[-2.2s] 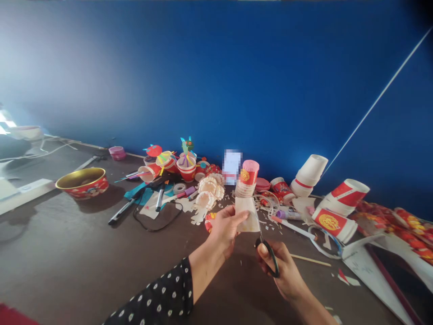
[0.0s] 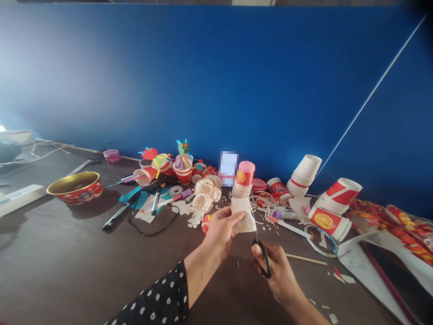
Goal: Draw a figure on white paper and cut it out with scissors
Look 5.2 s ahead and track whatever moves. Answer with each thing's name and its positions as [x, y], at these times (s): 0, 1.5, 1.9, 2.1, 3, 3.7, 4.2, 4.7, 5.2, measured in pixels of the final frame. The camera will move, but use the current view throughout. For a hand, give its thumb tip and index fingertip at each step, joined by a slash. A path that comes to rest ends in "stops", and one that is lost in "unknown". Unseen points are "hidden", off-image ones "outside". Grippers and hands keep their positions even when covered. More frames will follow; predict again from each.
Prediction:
small white paper piece: [244, 215] [247, 219] [247, 219] [247, 219] [243, 216] [237, 215] [234, 214] [234, 214] [236, 217]
left hand: [247, 211]/[246, 208] [252, 215]/[249, 215] [252, 215]/[250, 214] [252, 215]/[251, 213] [249, 214]/[248, 213] [242, 214]/[242, 211] [240, 214]/[240, 209] [239, 215]/[238, 210] [240, 211]/[235, 212]
right hand: [253, 244]/[262, 265] [258, 242]/[261, 261] [258, 242]/[262, 259] [259, 242]/[264, 261] [259, 242]/[266, 263] [260, 245]/[271, 267] [260, 248]/[270, 267] stops

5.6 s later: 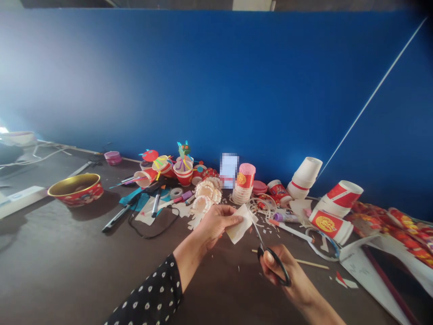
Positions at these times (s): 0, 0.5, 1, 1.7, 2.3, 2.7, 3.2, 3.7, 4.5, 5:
small white paper piece: [240, 223] [240, 222] [242, 223] [248, 226] [252, 228] [253, 229] [255, 228] [255, 228] [250, 227] [252, 230]
black-handled scissors: [264, 248] [264, 247] [264, 246] [263, 247] [266, 248] [266, 248] [265, 248] [265, 248] [276, 234] [278, 237]
left hand: [245, 217]/[241, 219] [245, 216]/[239, 219] [248, 216]/[240, 220] [252, 220]/[242, 224] [253, 222]/[243, 226] [254, 222]/[244, 226] [255, 222]/[248, 226] [255, 222]/[248, 225] [251, 221]/[244, 224] [254, 225]/[247, 226]
right hand: [266, 253]/[270, 274] [264, 252]/[272, 274] [265, 248]/[271, 272] [262, 248]/[267, 269] [261, 249]/[266, 268] [260, 249]/[265, 268] [259, 250]/[262, 268] [257, 250]/[262, 268] [269, 238]/[265, 253] [265, 241]/[265, 253]

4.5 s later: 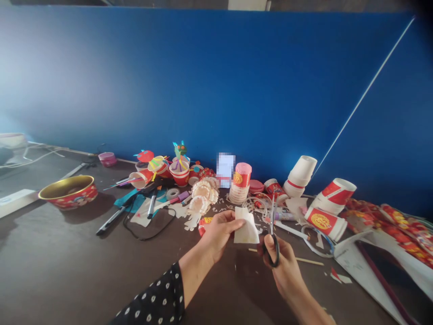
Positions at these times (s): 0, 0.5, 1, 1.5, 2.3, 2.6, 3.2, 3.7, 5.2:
small white paper piece: [246, 227] [248, 229] [248, 231] [252, 228] [250, 235] [258, 224] [247, 222] [229, 202] [237, 208]
black-handled scissors: [272, 233] [274, 235] [273, 235] [276, 234] [280, 233] [288, 231] [278, 234] [257, 245] [254, 247]
left hand: [247, 220]/[240, 223] [250, 224]/[243, 225] [250, 225]/[244, 227] [253, 230]/[247, 228] [252, 233]/[251, 231] [243, 215]/[248, 224] [255, 230]/[253, 230] [233, 209]/[231, 213] [243, 217]/[240, 219]
right hand: [265, 236]/[261, 251] [261, 239]/[261, 251] [259, 242]/[260, 245] [262, 237]/[265, 248] [266, 236]/[265, 244] [274, 231]/[275, 241] [263, 236]/[263, 242] [248, 246]/[258, 265] [248, 251]/[258, 269]

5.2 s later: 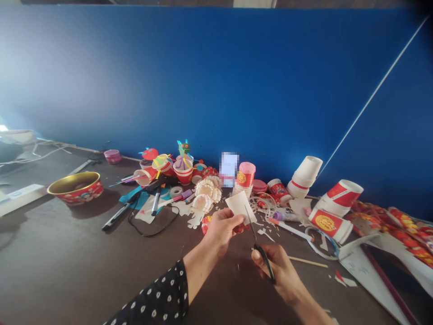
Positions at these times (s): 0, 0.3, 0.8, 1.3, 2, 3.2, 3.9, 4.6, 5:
left hand: [247, 217]/[244, 219] [247, 216]/[244, 220] [248, 215]/[243, 219] [246, 211]/[244, 211] [245, 213]/[243, 211] [249, 217]/[247, 217] [249, 216]/[247, 218] [245, 215]/[242, 211] [246, 211]/[244, 210]

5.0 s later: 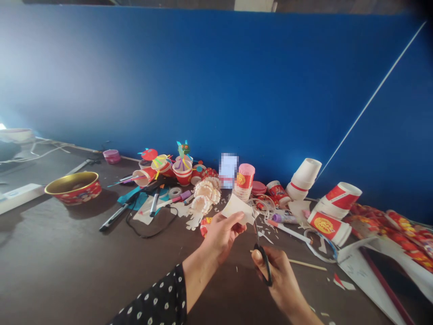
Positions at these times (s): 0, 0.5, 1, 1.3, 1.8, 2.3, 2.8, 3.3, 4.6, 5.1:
left hand: [245, 212]/[243, 211] [249, 218]/[245, 214] [250, 218]/[246, 214] [249, 217]/[247, 212] [245, 219]/[243, 215] [241, 219]/[240, 214] [240, 219]/[240, 214] [240, 218]/[240, 214] [238, 205]/[236, 207] [236, 206]/[235, 206]
right hand: [251, 250]/[263, 270] [253, 251]/[261, 270] [256, 250]/[264, 271] [257, 251]/[263, 271] [255, 251]/[267, 270] [253, 253]/[266, 274] [250, 254]/[264, 275] [247, 255]/[263, 275] [243, 257]/[262, 274] [244, 257]/[256, 275]

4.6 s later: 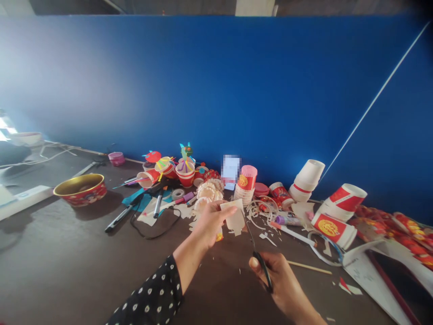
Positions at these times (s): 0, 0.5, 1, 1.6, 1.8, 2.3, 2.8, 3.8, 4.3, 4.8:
small white paper piece: [234, 217] [235, 217] [242, 226] [247, 227] [247, 227] [248, 227] [250, 227] [244, 225] [238, 223] [241, 218]
left hand: [240, 207]/[239, 208] [239, 208]/[237, 208] [248, 216]/[243, 217] [250, 217]/[246, 217] [250, 217]/[245, 218] [250, 217]/[245, 218] [251, 217]/[247, 218] [249, 216]/[243, 216] [246, 217]/[239, 213] [237, 205]/[240, 208]
right hand: [246, 260]/[265, 276] [247, 260]/[259, 278] [256, 256]/[262, 278] [261, 258]/[265, 277] [261, 257]/[265, 277] [260, 259]/[265, 277] [258, 258]/[265, 275] [258, 256]/[269, 276] [257, 257]/[271, 278] [255, 254]/[266, 276]

